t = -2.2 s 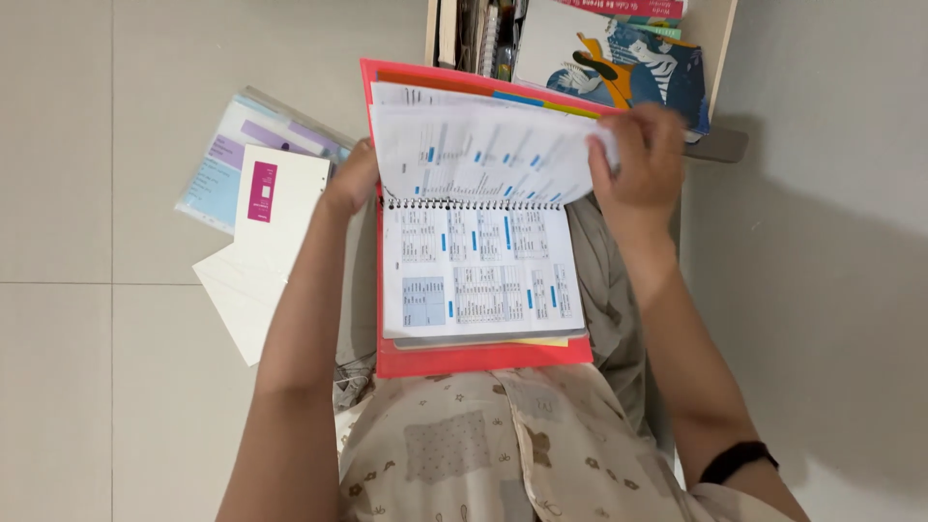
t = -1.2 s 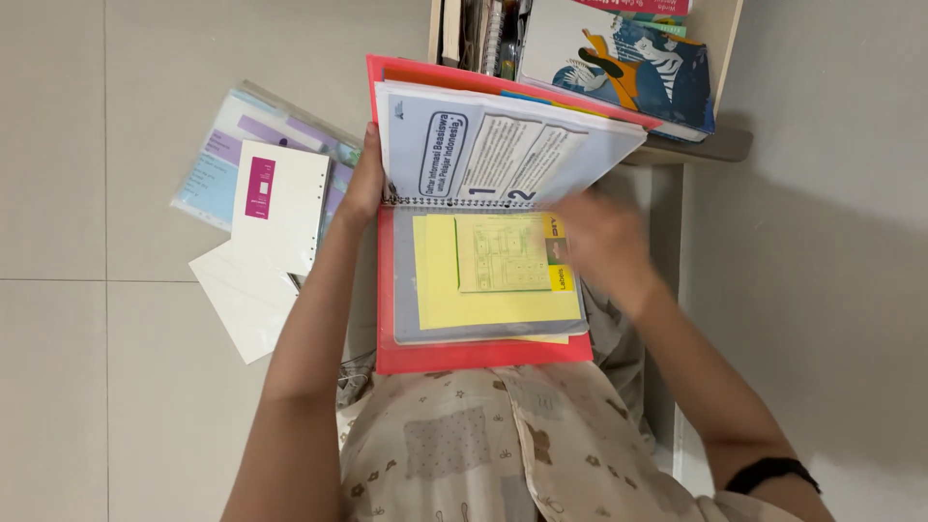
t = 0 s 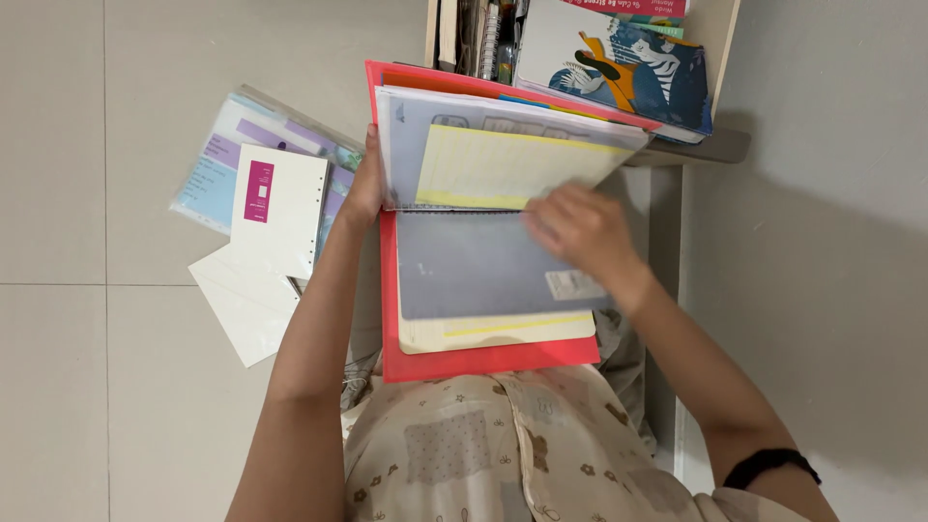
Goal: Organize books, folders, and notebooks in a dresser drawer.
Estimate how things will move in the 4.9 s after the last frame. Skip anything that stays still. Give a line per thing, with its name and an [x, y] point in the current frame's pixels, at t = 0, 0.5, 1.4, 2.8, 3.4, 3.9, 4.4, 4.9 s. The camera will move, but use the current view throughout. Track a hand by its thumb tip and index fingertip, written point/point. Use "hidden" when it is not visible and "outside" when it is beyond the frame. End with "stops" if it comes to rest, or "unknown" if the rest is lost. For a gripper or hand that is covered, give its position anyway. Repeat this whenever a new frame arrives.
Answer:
red plastic folder: [490, 220] [489, 220] [498, 212] [477, 234] [483, 224] stops
loose yellow paper sheet: [508, 326] [508, 310] [510, 282] [265, 60] [283, 117] [307, 130] [304, 134] [342, 131]
left hand: [369, 125]/[405, 134] [365, 132]/[391, 134] [392, 176]/[386, 172] [402, 191]/[395, 179] [391, 200]/[404, 192] [403, 209]/[410, 198] [391, 207]/[402, 196] [379, 198]/[382, 192]
right hand: [530, 215]/[538, 212] [518, 336]/[514, 320] [507, 349]/[491, 303] [359, 63]/[360, 46] [349, 110]/[347, 88] [363, 106]/[356, 87] [356, 124]/[346, 98] [395, 107]/[367, 86]

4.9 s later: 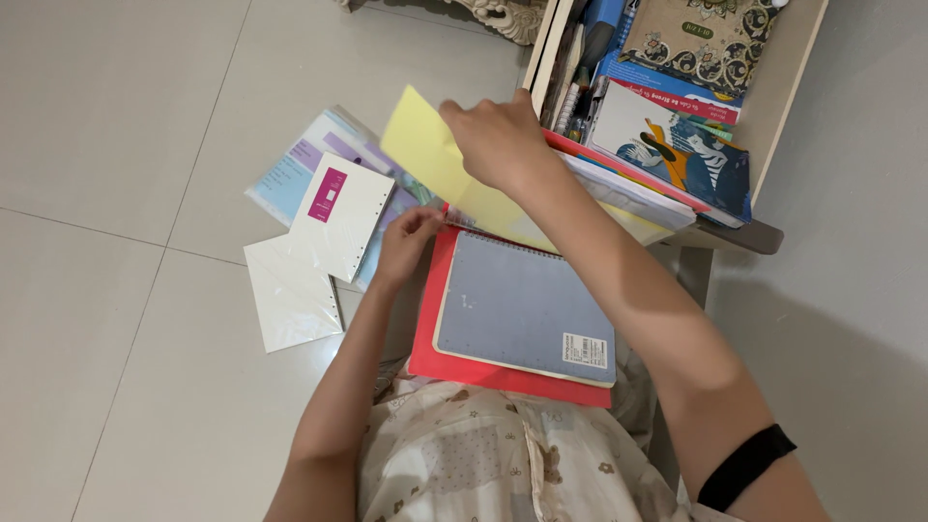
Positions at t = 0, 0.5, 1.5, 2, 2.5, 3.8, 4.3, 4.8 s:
red plastic folder: [522, 261] [538, 263] [548, 263] [568, 214] [571, 228] [567, 260] [568, 290] [744, 137]
spiral notebook with printed pages: [624, 194] [624, 194] [624, 194] [662, 183] hidden hidden hidden hidden
gray spiral notebook: [525, 307] [525, 307] [518, 304] [541, 243] hidden hidden hidden hidden
loose yellow paper sheet: [432, 152] [530, 219] [557, 216] [555, 205] hidden hidden hidden hidden
left hand: [435, 218]/[437, 213] [451, 212]/[452, 199] [482, 215]/[478, 194] [430, 226]/[449, 198] [463, 226]/[453, 196] [452, 256]/[452, 223] [473, 252]/[472, 229] [603, 52]/[595, 4]
right hand: [480, 141]/[459, 119] [608, 191]/[615, 177] [610, 318]/[596, 289] [619, 276]/[612, 265] [635, 290]/[622, 284] [621, 310]/[626, 290] [625, 329]/[622, 313] [784, 226]/[767, 204]

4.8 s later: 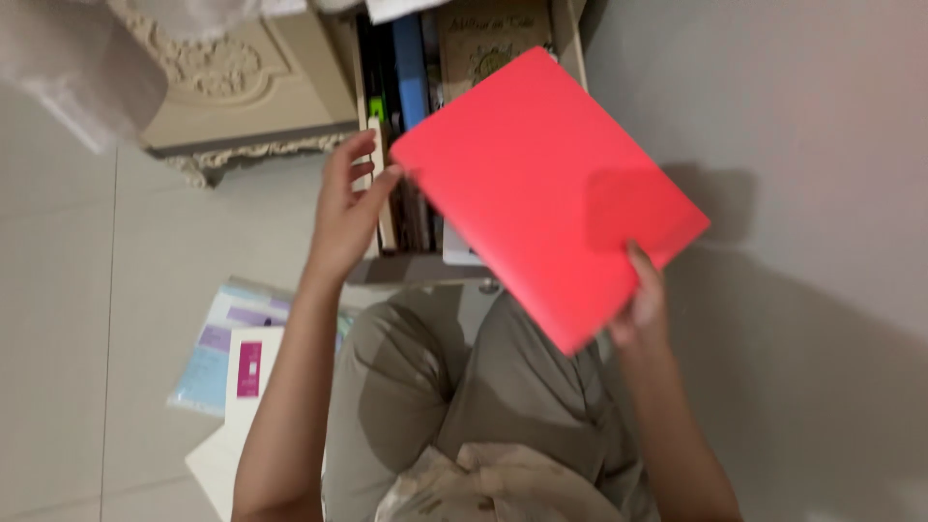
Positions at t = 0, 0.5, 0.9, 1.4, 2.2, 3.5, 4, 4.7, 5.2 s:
red plastic folder: [551, 196] [496, 72] [503, 76] [514, 74] stops
white and blue illustrated planners: [461, 246] [461, 246] [461, 246] [537, 113] [661, 112] [619, 67] [605, 98] [652, 87] [491, 188]
pink pen: hidden hidden hidden hidden hidden [527, 202] [527, 202] [515, 172] [244, 341]
beige dresser drawer with gray front edge: [471, 181] [471, 181] [471, 181] [471, 181] [471, 181] [484, 180] [475, 164] [504, 163] [504, 163]
left hand: [396, 174]/[375, 136] [481, 155]/[485, 90] [483, 161]/[493, 95] [501, 163]/[500, 88] [461, 165]/[454, 113] [358, 245]/[375, 258] [366, 219]/[373, 226] [491, 186]/[481, 178] [260, 355]/[259, 361]
right hand: [634, 248]/[619, 226] [509, 124]/[502, 125] [550, 284]/[544, 229] [579, 238]/[583, 210] [689, 228]/[684, 221] [674, 178]/[673, 181] [661, 176]/[657, 179] [691, 205]/[686, 202] [628, 235]/[623, 221]

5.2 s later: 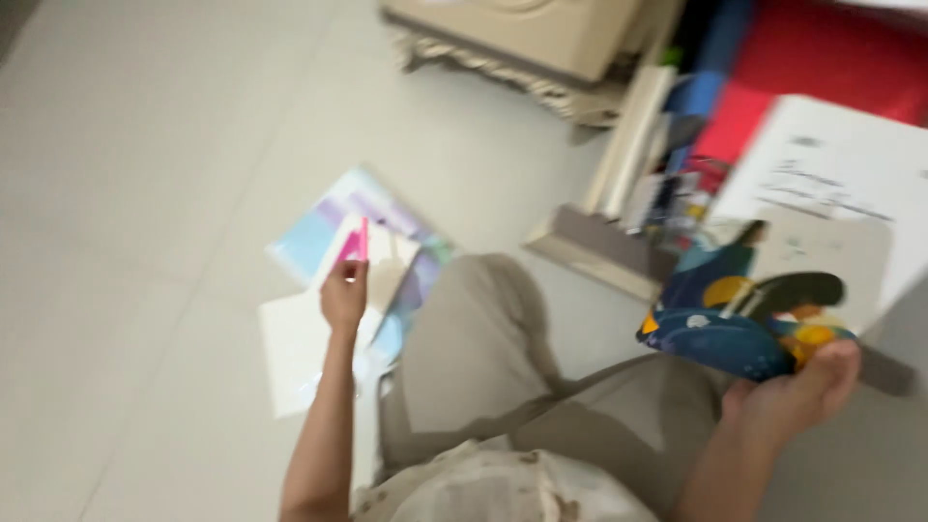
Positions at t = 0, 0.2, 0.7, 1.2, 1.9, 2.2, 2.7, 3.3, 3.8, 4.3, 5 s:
white and blue illustrated planners: [790, 246] [616, 263] [588, 290] [620, 287] [751, 417] [700, 388] [699, 395] [693, 415] [680, 376] [747, 332] outside
pink pen: [362, 242] [367, 279] [343, 293] [320, 303] [383, 332] hidden hidden hidden hidden hidden hidden
beige dresser drawer with gray front edge: [725, 203] [725, 203] [725, 203] [725, 203] [725, 203] [750, 175] [727, 191] [689, 203] [698, 188] [750, 166] [808, 146]
left hand: [368, 261]/[363, 265] [366, 295]/[361, 298] [367, 309]/[346, 300] [354, 307]/[317, 308] [649, 204]/[669, 168] [769, 193]/[773, 188] [760, 281]/[796, 253] [754, 297]/[796, 276] [612, 271]/[658, 240] [699, 235]/[732, 198] [713, 137]/[731, 125]
right hand: [855, 360]/[851, 338] [709, 313]/[695, 306] [682, 330]/[671, 327] [711, 332]/[698, 326] [879, 442]/[860, 437] [798, 392]/[852, 368] [793, 390]/[819, 377] [779, 404]/[802, 393] [771, 383]/[801, 367] [831, 318]/[865, 302] outside

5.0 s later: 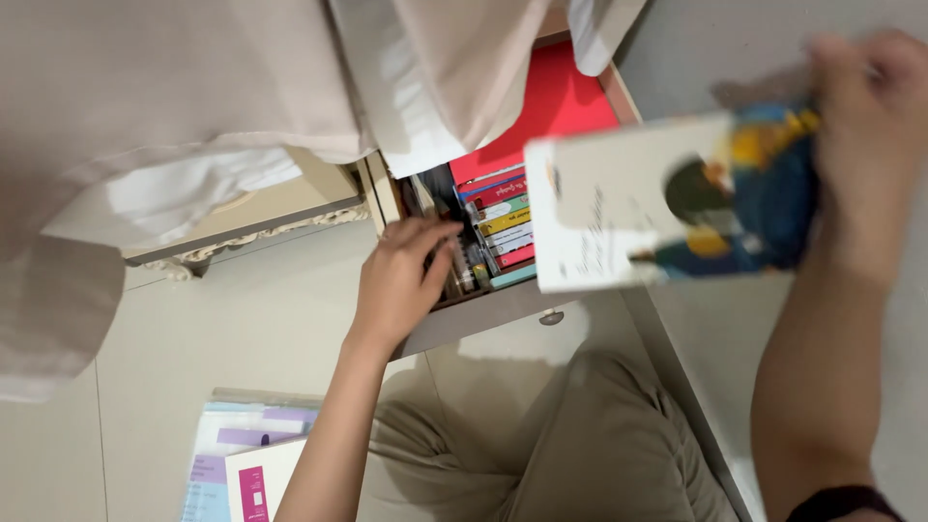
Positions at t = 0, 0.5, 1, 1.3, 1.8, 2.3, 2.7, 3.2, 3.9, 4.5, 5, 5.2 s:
white and blue illustrated planners: [674, 199] [542, 211] [541, 202] [547, 200] [601, 232] stops
blue expanding file folder: [421, 167] [421, 167] [421, 167] [421, 167] [414, 167] [411, 173] [404, 153] [404, 212] [569, 274] [510, 494] outside [490, 464]
left hand: [448, 249]/[456, 228] [432, 241]/[410, 199] [430, 237]/[434, 212] [437, 232]/[432, 218] [431, 233]/[418, 214] [427, 227]/[415, 224] [422, 257]/[369, 193] [419, 291]/[365, 227] [420, 317]/[390, 277] [396, 424]/[383, 380] [393, 458]/[387, 420] [383, 455]/[371, 430]
right hand: [827, 61]/[841, 70] [538, 147]/[548, 126] [525, 173]/[524, 141] [559, 127]/[569, 131] [431, 174]/[434, 137] [432, 126]/[424, 114] [393, 162]/[420, 118] [409, 184]/[429, 161] [733, 228]/[726, 205] [683, 382]/[647, 366] [649, 395]/[653, 435] [668, 403]/[672, 434]

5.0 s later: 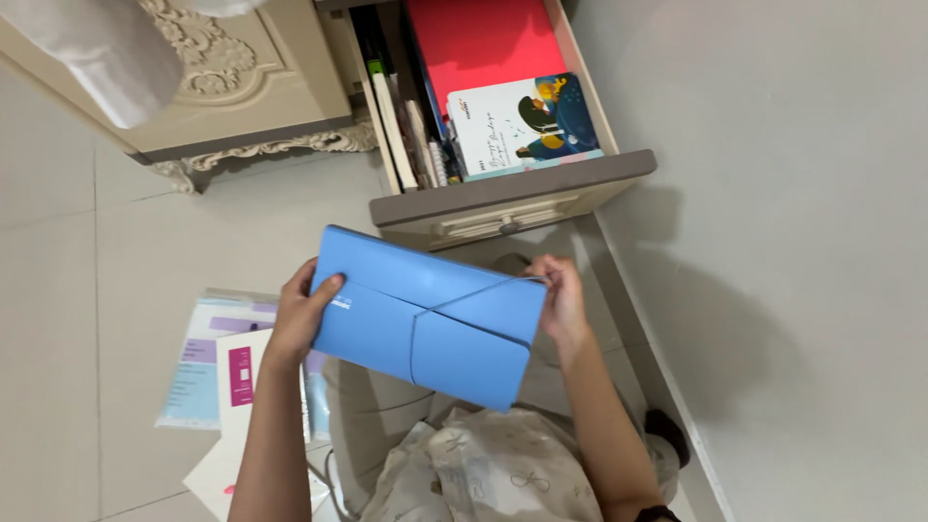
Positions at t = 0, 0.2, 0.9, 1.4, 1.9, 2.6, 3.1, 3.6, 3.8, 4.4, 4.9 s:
blue expanding file folder: [428, 316] [415, 284] [463, 301] [478, 311] [486, 306] [483, 309] [482, 303] [483, 292] [481, 290] [497, 294] [513, 301]
left hand: [341, 277]/[340, 261] [333, 283]/[327, 279] [448, 332]/[400, 259] [458, 286]/[439, 262] [456, 263]/[436, 253] [437, 283]/[441, 245] [436, 260]/[436, 235] [448, 260]/[435, 243] [451, 263]/[436, 239] [476, 308]/[458, 282] [509, 321]/[474, 271]
right hand: [546, 257]/[546, 286] [564, 275]/[564, 298] [594, 365]/[564, 364] [523, 339]/[539, 334] [521, 328]/[508, 269] [512, 326]/[507, 299] [505, 316]/[502, 249] [507, 349]/[504, 317] [534, 361]/[505, 332] [558, 286]/[556, 274] [520, 250]/[516, 259]

